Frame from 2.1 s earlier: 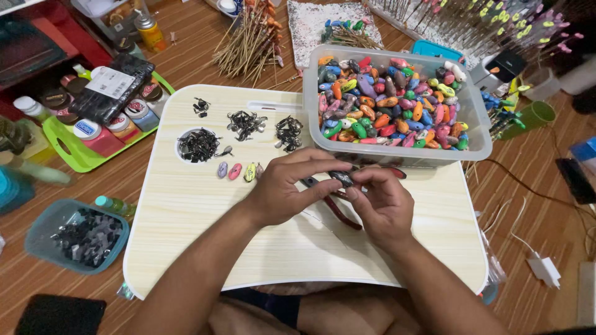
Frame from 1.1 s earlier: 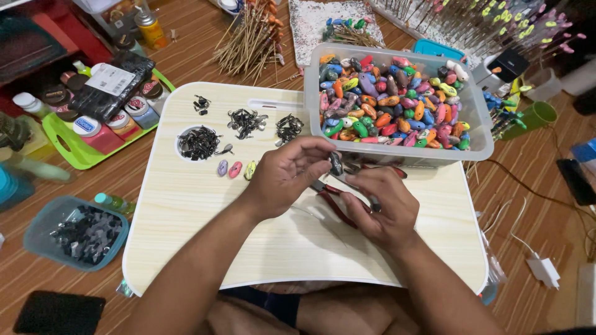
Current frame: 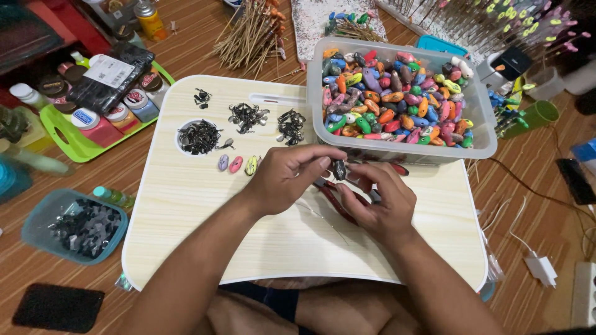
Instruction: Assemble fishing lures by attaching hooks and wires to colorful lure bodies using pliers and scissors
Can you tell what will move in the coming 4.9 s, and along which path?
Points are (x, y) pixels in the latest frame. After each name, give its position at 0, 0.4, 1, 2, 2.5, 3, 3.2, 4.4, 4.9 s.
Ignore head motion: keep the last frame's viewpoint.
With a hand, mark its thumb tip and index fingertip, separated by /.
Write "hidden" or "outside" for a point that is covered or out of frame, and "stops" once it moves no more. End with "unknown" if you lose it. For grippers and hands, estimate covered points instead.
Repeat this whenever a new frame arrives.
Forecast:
black lure with spinner blade: (339, 170) (338, 172) (320, 167) (265, 165) stops
left hand: (322, 162)/(337, 155) (325, 166)/(342, 150) (251, 140)/(259, 114) (250, 181)/(255, 154) (218, 133)/(220, 115) (219, 137)/(224, 128) (223, 154)/(230, 145) (192, 126)/(204, 118) (214, 142)/(226, 137)
right hand: (341, 181)/(353, 166) (336, 181)/(344, 158) (322, 182)/(329, 150) (275, 184)/(276, 162) (304, 205)/(298, 194) (293, 202)/(300, 201) (292, 194)/(299, 190) (295, 157)/(287, 153) (294, 155)/(284, 146)

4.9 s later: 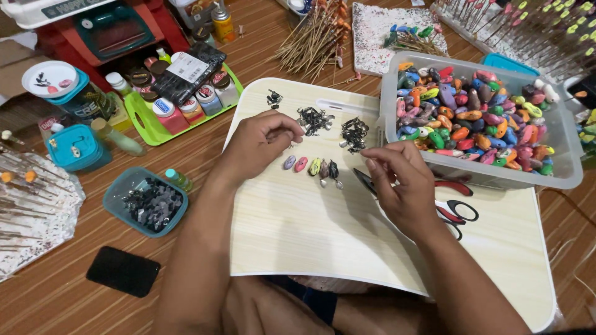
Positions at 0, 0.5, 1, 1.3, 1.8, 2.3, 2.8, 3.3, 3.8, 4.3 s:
thin metal wire: (361, 152) (377, 149) (393, 164) (383, 164) (378, 172) (380, 171) (379, 174) (380, 178) (386, 174) (379, 160)
small spinner blade with swivel: (292, 142) (322, 146) (371, 158) (370, 163) hidden hidden hidden hidden hidden hidden
left hand: (291, 139)/(303, 135) (322, 146)/(326, 123) (376, 147)/(381, 134) (371, 152)/(379, 141) (378, 178)/(383, 129) (378, 177)/(378, 164) (371, 168)/(368, 178) (376, 173)/(375, 179) (385, 180)/(389, 167) (353, 158)/(354, 157)
right hand: (369, 159)/(361, 150) (385, 157)/(378, 150) (455, 180)/(432, 177) (439, 188)/(417, 182) (384, 185)/(379, 181) (388, 171)/(389, 165) (390, 174)/(390, 171) (384, 181)/(385, 175) (388, 180)/(391, 173) (399, 166)/(396, 163)

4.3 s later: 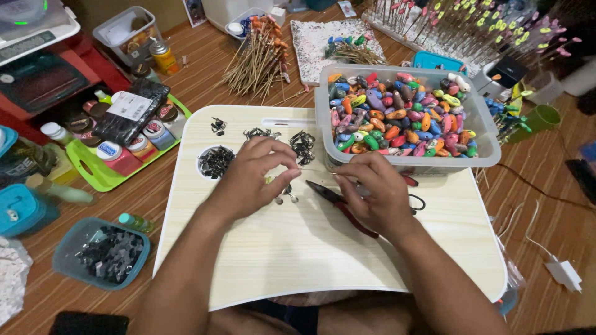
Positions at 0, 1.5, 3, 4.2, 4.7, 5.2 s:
pink lure body: hidden (262, 167) (289, 161) (311, 178) (294, 172) (288, 173)
black-handled scissors: (413, 203) (413, 203) (413, 203) (360, 220) (324, 220) (320, 228)
thin metal wire: (319, 170) (313, 182) hidden hidden hidden hidden
left hand: (294, 173)/(296, 172) (258, 183)/(263, 160) (290, 169)/(294, 154) (303, 175)/(311, 155) (286, 171)/(297, 152) (281, 169)/(292, 151)
right hand: (337, 173)/(334, 171) (327, 184)/(321, 177) (329, 186)/(326, 183) (359, 238)/(352, 244) (334, 245)/(331, 248) (334, 245)/(338, 256)

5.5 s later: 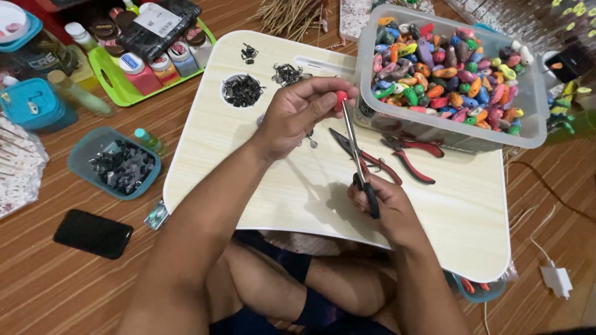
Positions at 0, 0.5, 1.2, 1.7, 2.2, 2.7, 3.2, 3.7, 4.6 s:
pink lure body: (340, 100) (340, 102) (336, 104) (333, 98) (339, 103) (340, 115) (353, 131) (353, 134) (355, 129)
black-handled scissors: (358, 160) (357, 161) (355, 163) (360, 169) (359, 167) (374, 157) (372, 159) stops
left hand: (331, 95)/(346, 81) (333, 95)/(346, 82) (331, 105)/(343, 90) (328, 99)/(337, 76) (333, 111)/(343, 92) (336, 117)/(346, 104) (351, 134)/(353, 113) (351, 135)/(348, 120) (350, 132)/(352, 118)
right hand: (358, 190)/(359, 201) (355, 191)/(359, 207) (353, 201)/(354, 207) (364, 204)/(363, 212) (363, 203)/(363, 213) (371, 194)/(389, 186) (367, 184)/(394, 181) (367, 186)/(394, 183) (363, 188)/(388, 192)

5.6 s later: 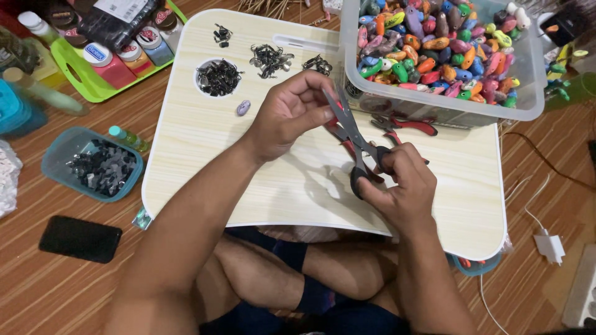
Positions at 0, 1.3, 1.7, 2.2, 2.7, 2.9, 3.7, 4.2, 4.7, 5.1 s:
pink lure body: (336, 109) (337, 114) (336, 111) (337, 117) (340, 104) (342, 107) (347, 110) (336, 89) hidden hidden
black-handled scissors: (357, 140) (361, 141) (355, 141) (358, 140) (382, 126) (383, 126) (370, 133) (335, 172) (339, 183) (339, 183)
left hand: (333, 110)/(334, 91) (334, 111)/(334, 96) (337, 116)/(337, 98) (338, 116)/(338, 98) (349, 116)/(344, 91) (350, 116)/(347, 96) (350, 120)/(351, 100) (337, 103)/(337, 94) (326, 143)/(338, 137) (328, 136)/(334, 132)
right hand: (353, 171)/(379, 172) (357, 176)/(379, 180) (351, 171)/(379, 172) (355, 170)/(378, 175) (384, 160)/(399, 157) (382, 159)/(397, 155) (375, 163)/(393, 150) (361, 188)/(364, 167) (374, 176)/(376, 164) (381, 165)/(374, 155)

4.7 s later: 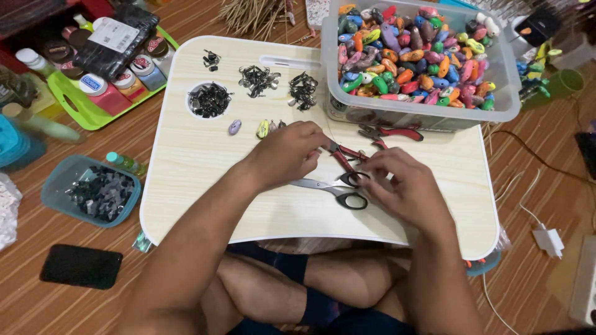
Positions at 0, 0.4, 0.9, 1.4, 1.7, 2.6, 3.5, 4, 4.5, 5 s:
red-handled needle-nose pliers: (343, 156) (343, 156) (343, 156) (339, 150) (363, 143) (384, 164) (381, 172) (379, 170) (384, 151) (379, 157)
thin metal wire: hidden hidden (346, 149) (319, 109) (321, 113) (346, 146) (343, 147) (345, 144) (353, 159) (347, 149)
left hand: (313, 153)/(324, 147) (315, 146)/(320, 142) (339, 150)/(345, 142) (314, 116)/(307, 115) (319, 124)/(318, 99) (342, 153)/(356, 139) (340, 154)/(353, 144) (338, 152)/(352, 143) (341, 165)/(346, 158) (343, 141)/(346, 143)
right hand: (362, 182)/(363, 170) (369, 171)/(362, 161) (352, 150)/(359, 149) (345, 170)/(357, 148) (370, 164)/(380, 152) (388, 174)/(380, 167) (377, 187)/(378, 178) (374, 185)/(375, 178) (363, 164)/(363, 153) (357, 156)/(356, 155)

